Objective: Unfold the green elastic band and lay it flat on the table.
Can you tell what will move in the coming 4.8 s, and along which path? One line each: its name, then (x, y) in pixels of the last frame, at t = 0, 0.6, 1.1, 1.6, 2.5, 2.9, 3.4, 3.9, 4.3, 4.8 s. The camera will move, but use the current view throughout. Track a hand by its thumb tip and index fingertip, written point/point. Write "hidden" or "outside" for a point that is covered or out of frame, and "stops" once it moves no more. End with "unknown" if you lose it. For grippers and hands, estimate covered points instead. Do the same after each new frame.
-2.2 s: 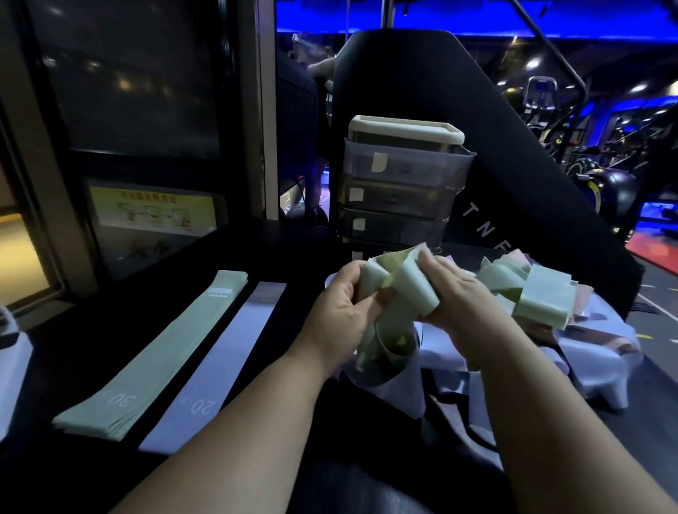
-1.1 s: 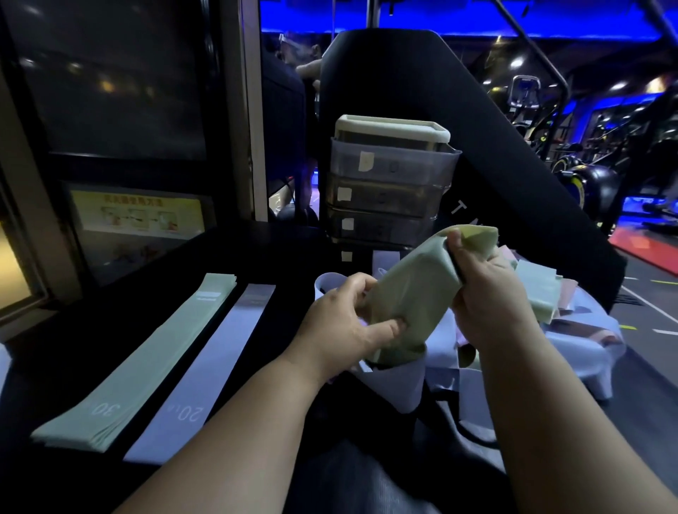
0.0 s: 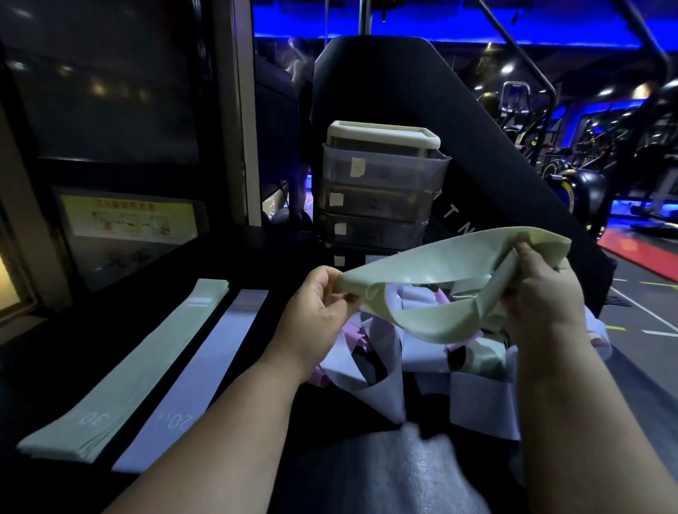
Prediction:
green elastic band: (450, 265) (442, 278) (434, 280) (412, 279) (380, 293) (330, 294) (268, 331) (176, 323) (138, 324) (136, 343)
left hand: (369, 294)/(356, 290) (324, 297)/(329, 292) (321, 292)/(328, 287) (299, 280)/(309, 277) (296, 273)/(274, 244) (230, 316)/(226, 319) (147, 351)/(123, 369) (47, 368)/(38, 372) (20, 391)/(1, 390) (26, 381)/(6, 389)
right hand: (518, 240)/(515, 241) (514, 238)/(517, 257) (506, 240)/(507, 257) (512, 235)/(508, 260) (471, 295)/(472, 263) (423, 279)/(444, 278) (384, 285)/(404, 261) (291, 244)/(274, 245) (237, 237)/(232, 230) (210, 262)/(216, 252)

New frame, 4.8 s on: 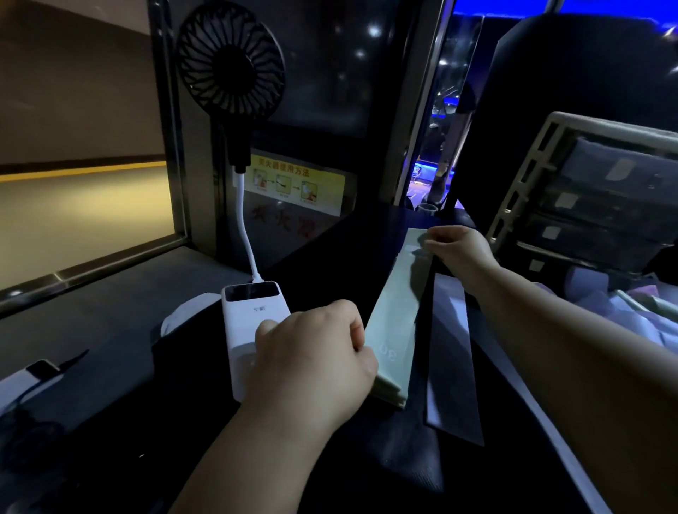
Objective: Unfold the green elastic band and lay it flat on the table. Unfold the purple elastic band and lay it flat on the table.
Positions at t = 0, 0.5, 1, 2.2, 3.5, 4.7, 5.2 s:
green elastic band: (400, 307) (398, 319) stops
purple elastic band: (593, 309) (593, 309) (593, 309) (593, 309) (593, 309) outside outside
left hand: (371, 324)/(359, 327) (378, 316)/(363, 322) (375, 321)/(365, 327) (485, 334)/(465, 338) (563, 345)/(563, 337) (590, 314)/(582, 324) (674, 291)/(642, 299)
right hand: (423, 241)/(426, 232) (411, 266)/(416, 249) (412, 271)/(415, 255) (474, 269)/(470, 268) (629, 341)/(604, 323) (644, 341)/(626, 326) (634, 329)/(631, 292)

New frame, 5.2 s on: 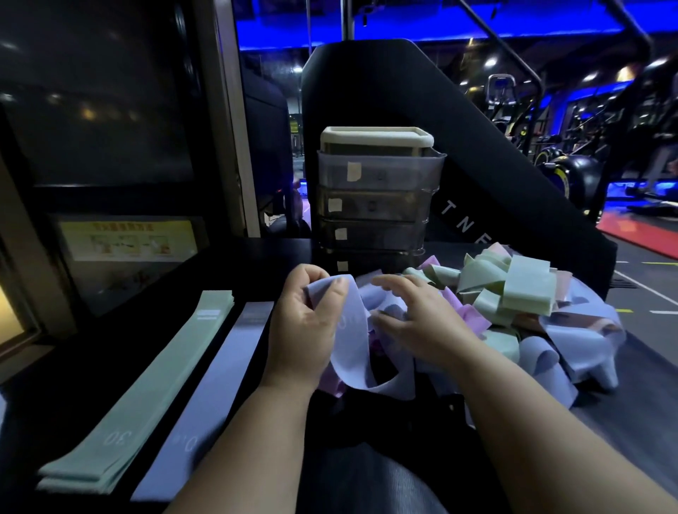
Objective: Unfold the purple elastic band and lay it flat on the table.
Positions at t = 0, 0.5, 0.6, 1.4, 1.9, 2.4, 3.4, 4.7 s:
purple elastic band: (355, 344) (341, 324) (344, 324) (335, 348) (328, 349) (326, 349) (386, 271) (241, 350)
left hand: (341, 278)/(331, 291) (316, 261)/(321, 265) (327, 256)/(323, 266) (270, 261)/(276, 275) (255, 263)/(261, 274) (265, 262)/(268, 276) (266, 267)/(271, 285) (161, 405)/(144, 413)
right hand: (368, 311)/(367, 277) (350, 322)/(348, 282) (342, 327)/(336, 283) (385, 340)/(385, 299) (402, 363)/(424, 335) (399, 383)/(398, 368) (496, 242)/(497, 240) (350, 268)/(342, 260)

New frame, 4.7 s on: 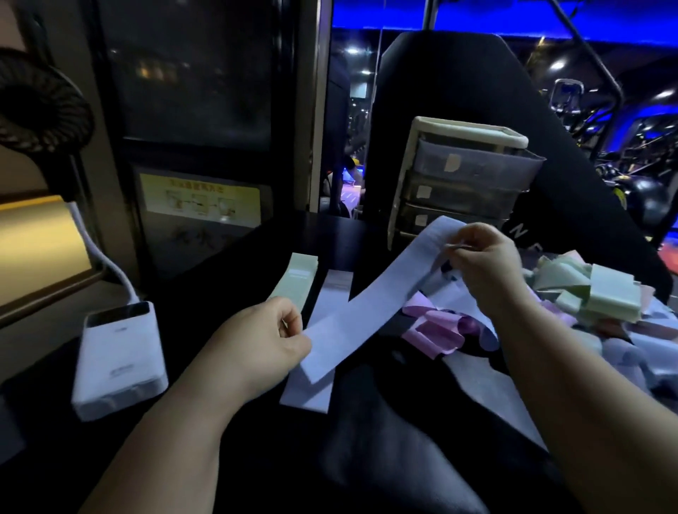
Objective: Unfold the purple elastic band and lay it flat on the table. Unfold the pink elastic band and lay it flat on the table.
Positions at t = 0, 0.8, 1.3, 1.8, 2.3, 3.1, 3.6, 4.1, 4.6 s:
purple elastic band: (379, 302) (321, 333) stops
pink elastic band: (434, 329) (434, 329) (434, 329) (434, 329) (434, 329) (434, 329) (459, 324) (472, 303) (484, 289)
left hand: (302, 336)/(294, 339) (296, 353)/(286, 353) (295, 355)/(285, 360) (301, 370)/(285, 368) (301, 352)/(288, 351) (449, 329)/(436, 308) (448, 310)/(449, 309) (447, 262)/(449, 269) (476, 261)/(453, 256)
right hand: (449, 251)/(449, 242) (358, 274)/(344, 263) (341, 275)/(336, 274) (344, 276)/(334, 276) (350, 263)/(342, 260) (465, 306)/(460, 300) (467, 316)/(463, 307) (480, 270)/(479, 281) (472, 277)/(470, 278)

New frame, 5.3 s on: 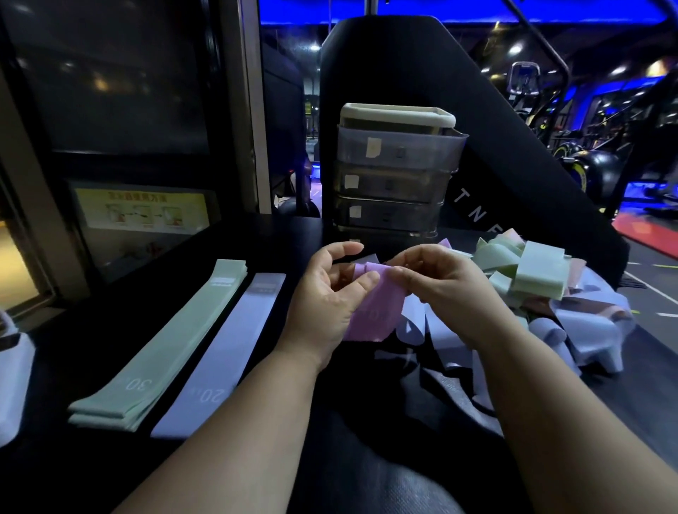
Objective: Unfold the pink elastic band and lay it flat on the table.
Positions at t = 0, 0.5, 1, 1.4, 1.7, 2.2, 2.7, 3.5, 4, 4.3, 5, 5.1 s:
pink elastic band: (374, 304) (401, 269) (432, 282) (451, 272) (451, 273) (447, 278) (463, 285) (454, 282) (452, 280) (453, 276) (447, 266) (442, 263)
left hand: (376, 272)/(363, 248) (383, 301)/(379, 291) (403, 345)/(403, 329) (420, 334)/(385, 327) (373, 325)/(390, 301) (381, 302)/(353, 322) (360, 318)/(369, 305) (347, 295)/(365, 289) (354, 297)/(367, 286) (349, 299)/(353, 279) (328, 284)/(327, 294) (323, 281)/(323, 287)
right hand: (387, 271)/(387, 271) (444, 228)/(442, 230) (490, 222)/(490, 222) (535, 214)/(537, 215) (554, 217)/(553, 221) (560, 220)/(557, 221) (593, 223)/(589, 227) (584, 234)/(580, 232) (566, 256)/(559, 234) (577, 245)/(567, 230) (560, 244)/(561, 218) (560, 245)/(560, 218)

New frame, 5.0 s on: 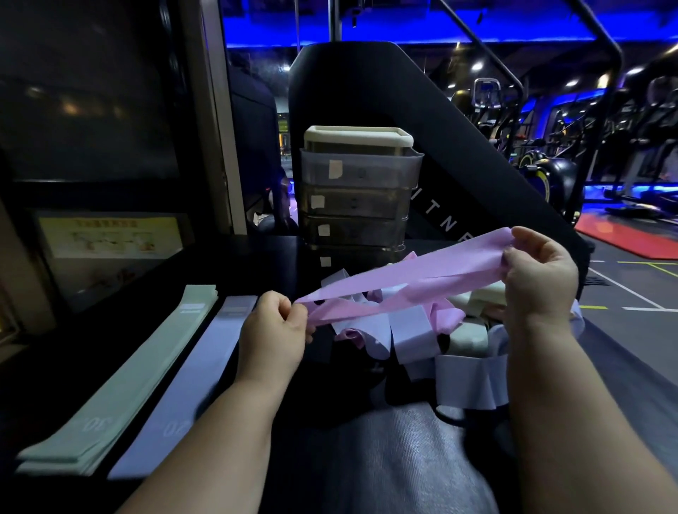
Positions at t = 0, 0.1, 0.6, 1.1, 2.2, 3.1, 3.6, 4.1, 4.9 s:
pink elastic band: (411, 279) (406, 276) (408, 277) (417, 285) (352, 342) (293, 362) (294, 365) stops
left hand: (294, 304)/(293, 315) (288, 302)/(288, 308) (294, 303)/(296, 299) (310, 317)/(305, 318) (277, 416)/(273, 372) (282, 425)/(265, 416) (268, 424)/(257, 413) (261, 432)/(258, 420) (275, 435)/(261, 415)
right hand: (508, 253)/(507, 229) (507, 255)/(506, 229) (507, 246)/(505, 229) (512, 244)/(522, 226) (395, 279)/(376, 264) (313, 289)/(303, 290) (315, 297)/(306, 297) stops

